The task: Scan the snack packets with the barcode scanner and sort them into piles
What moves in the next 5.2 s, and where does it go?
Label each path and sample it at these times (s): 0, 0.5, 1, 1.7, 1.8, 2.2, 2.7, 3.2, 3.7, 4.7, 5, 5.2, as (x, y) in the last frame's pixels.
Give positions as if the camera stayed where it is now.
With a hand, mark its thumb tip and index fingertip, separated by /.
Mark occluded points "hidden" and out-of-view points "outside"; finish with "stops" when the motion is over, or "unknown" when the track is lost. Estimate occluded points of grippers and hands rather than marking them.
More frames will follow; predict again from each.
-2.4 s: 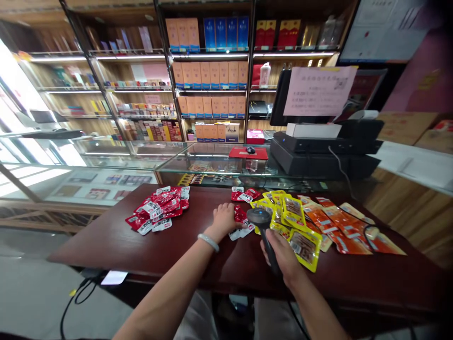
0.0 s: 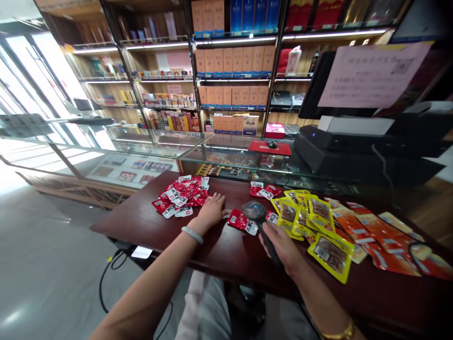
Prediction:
black handheld barcode scanner: (259, 221) (264, 234) (237, 236) (256, 234) (264, 233) (295, 238) (293, 237) (283, 242) (224, 230) (202, 214) (244, 204) (275, 193)
small red snack packet: (241, 222) (241, 210) (222, 204) (211, 202) (210, 202) (210, 202) (210, 202) (210, 202) hidden hidden hidden hidden
small red snack packet: (271, 218) (271, 218) (271, 218) (271, 218) (271, 218) (268, 215) (274, 228) (245, 209) (207, 204) (211, 203) stops
left hand: (230, 210)/(226, 199) (234, 211)/(233, 210) (212, 203)/(214, 204) (224, 198)/(223, 191) (245, 205)/(241, 201) (264, 215)/(257, 203) (268, 218)/(268, 209) (244, 204)/(242, 208) (205, 197)/(204, 205) (174, 198)/(157, 195) (228, 193)/(225, 186) (256, 191)/(255, 189)
right hand: (263, 221)/(264, 234) (268, 234)/(266, 245) (241, 235)/(241, 246) (259, 234)/(256, 242) (267, 235)/(265, 243) (298, 239)/(296, 248) (296, 237)/(294, 248) (286, 245)/(283, 253) (227, 231)/(225, 238) (205, 213)/(210, 224) (247, 203)/(248, 213) (279, 189)/(278, 201)

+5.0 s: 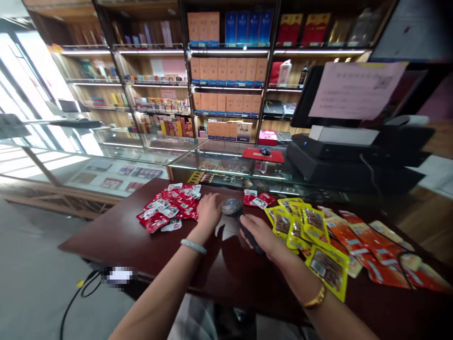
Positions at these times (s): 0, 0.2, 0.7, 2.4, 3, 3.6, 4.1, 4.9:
black handheld barcode scanner: (237, 217) (270, 204) (287, 197) (249, 208) (269, 198) (248, 214) (245, 218) (321, 225)
small red snack packet: (250, 197) (250, 197) (262, 196) (209, 195) (209, 195) hidden hidden hidden
small red snack packet: (263, 201) (263, 201) (263, 201) (263, 201) (246, 196) (229, 191) hidden hidden
yellow snack pouch: hidden hidden hidden (301, 223) (301, 223) (301, 223) (301, 223) (306, 234)
left hand: (220, 203)/(218, 195) (250, 201)/(249, 198) (264, 203)/(257, 194) (224, 209)/(214, 204) unknown
right hand: (240, 215)/(241, 227) (273, 200)/(272, 213) (290, 193)/(287, 205) (251, 206)/(254, 218) (272, 194)/(269, 204) (252, 214)/(250, 223) (249, 218)/(246, 225) (327, 223)/(322, 235)

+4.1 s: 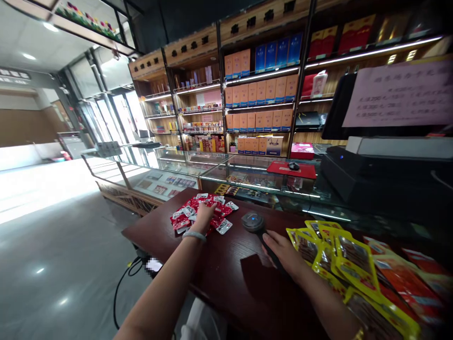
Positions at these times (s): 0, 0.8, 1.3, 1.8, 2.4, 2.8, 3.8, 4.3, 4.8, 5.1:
black handheld barcode scanner: (258, 232) (349, 255) (299, 220) (283, 220) (310, 219) (308, 217) (276, 228) (272, 230) (270, 233) (270, 233)
yellow snack pouch: (305, 246) (316, 258) (262, 213) (252, 211) (243, 210) stops
yellow snack pouch: hidden hidden (300, 243) (300, 243) (300, 243) (310, 244) (235, 216) stops
right hand: (261, 233)/(260, 240) (356, 254)/(352, 269) (301, 219)/(301, 233) (287, 220)/(287, 233) (313, 214)/(312, 228) (312, 213)/(309, 227) (278, 230)/(278, 238) (276, 232)/(276, 242) (275, 234)/(274, 243) (273, 235)/(275, 244)

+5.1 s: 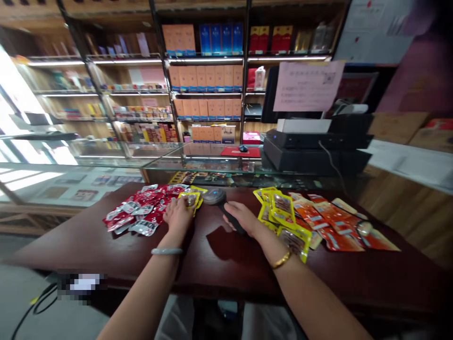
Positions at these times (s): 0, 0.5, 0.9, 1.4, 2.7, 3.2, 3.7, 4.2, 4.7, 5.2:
black handheld barcode scanner: (221, 205) (281, 210) (325, 235) (247, 225) (301, 247) (272, 239) (215, 238) (209, 238) (221, 234) (287, 247)
yellow snack pouch: hidden (271, 221) (275, 216) (218, 210) (177, 218) (177, 218) hidden hidden hidden hidden
yellow snack pouch: hidden hidden hidden hidden (272, 216) (236, 217) (175, 224) (167, 223) (172, 214) (171, 224)
left hand: (192, 205)/(185, 200) (261, 208)/(253, 210) (272, 211)/(267, 207) (210, 221)/(206, 220) (265, 223)/(257, 221) (224, 224)/(222, 223) (167, 233)/(164, 234) (171, 234)/(166, 220) (192, 232)/(192, 214) (278, 240)/(274, 236)
right hand: (223, 205)/(226, 214) (284, 209)/(282, 220) (330, 237)/(321, 245) (253, 227)/(252, 243) (308, 251)/(293, 254) (278, 242)/(273, 252) (220, 238)/(220, 254) (212, 237)/(216, 254) (227, 235)/(225, 250) (296, 251)/(286, 258)

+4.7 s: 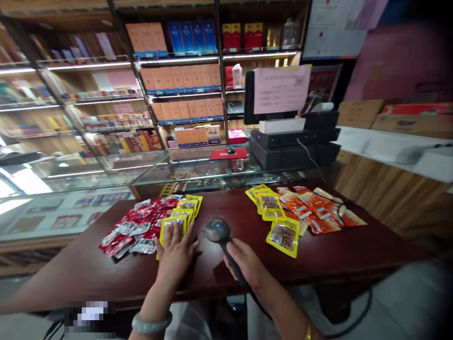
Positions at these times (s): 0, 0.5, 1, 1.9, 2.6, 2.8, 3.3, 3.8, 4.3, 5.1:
black handheld barcode scanner: (222, 241) (280, 241) (300, 248) (203, 259) (218, 244) (241, 239) (274, 240) (240, 236) (201, 242) (247, 231)
yellow snack pouch: (173, 230) (171, 243) stops
yellow snack pouch: (284, 236) (287, 232) (275, 248) hidden (180, 210) (180, 209) (180, 209) (180, 209) hidden hidden
yellow snack pouch: (271, 206) (271, 206) (271, 206) (271, 206) (271, 206) (271, 206) (266, 212) (212, 226) (169, 223) (168, 225)
left hand: (194, 242)/(191, 225) (273, 235)/(268, 231) (267, 240)/(262, 238) unknown
right hand: (228, 241)/(228, 254) (287, 244)/(280, 250) (307, 252)/(297, 251) (206, 260)/(207, 273) (222, 243)/(224, 257) (245, 240)/(245, 253) (280, 243)/(274, 250) (245, 237)/(243, 253) (202, 243)/(206, 258) (251, 229)/(250, 245)

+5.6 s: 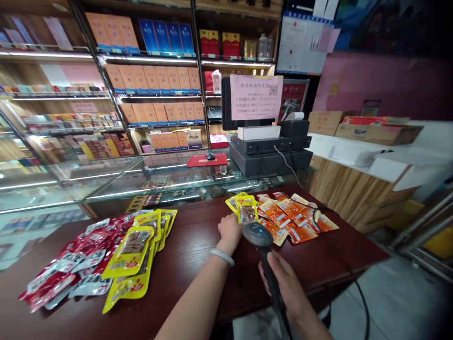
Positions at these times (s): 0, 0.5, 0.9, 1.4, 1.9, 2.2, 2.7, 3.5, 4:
black handheld barcode scanner: (263, 248) (220, 261) (174, 280) (172, 274) (213, 255) (256, 245) (261, 249) (185, 275) (167, 283)
yellow snack pouch: (247, 212) (206, 220) (162, 232) (139, 227) (138, 226) (138, 226) (138, 226) (138, 226) hidden
yellow snack pouch: hidden (248, 212) (248, 212) (248, 212) (248, 212) (248, 212) (245, 213) (175, 229) (127, 236)
left hand: (241, 221)/(237, 221) (201, 230)/(199, 227) (152, 242)/(152, 237) (125, 240)/(122, 236) (189, 219)/(189, 215) (246, 214)/(237, 210) (243, 221)/(237, 214) (173, 246)/(164, 238) (120, 250)/(111, 247)
right hand: (268, 253)/(263, 261) (224, 264)/(226, 282) (175, 283)/(176, 293) (172, 280)/(180, 292) (218, 257)/(220, 273) (261, 249)/(256, 257) (266, 253)/(262, 262) (187, 279)/(190, 294) (169, 287)/(173, 296)

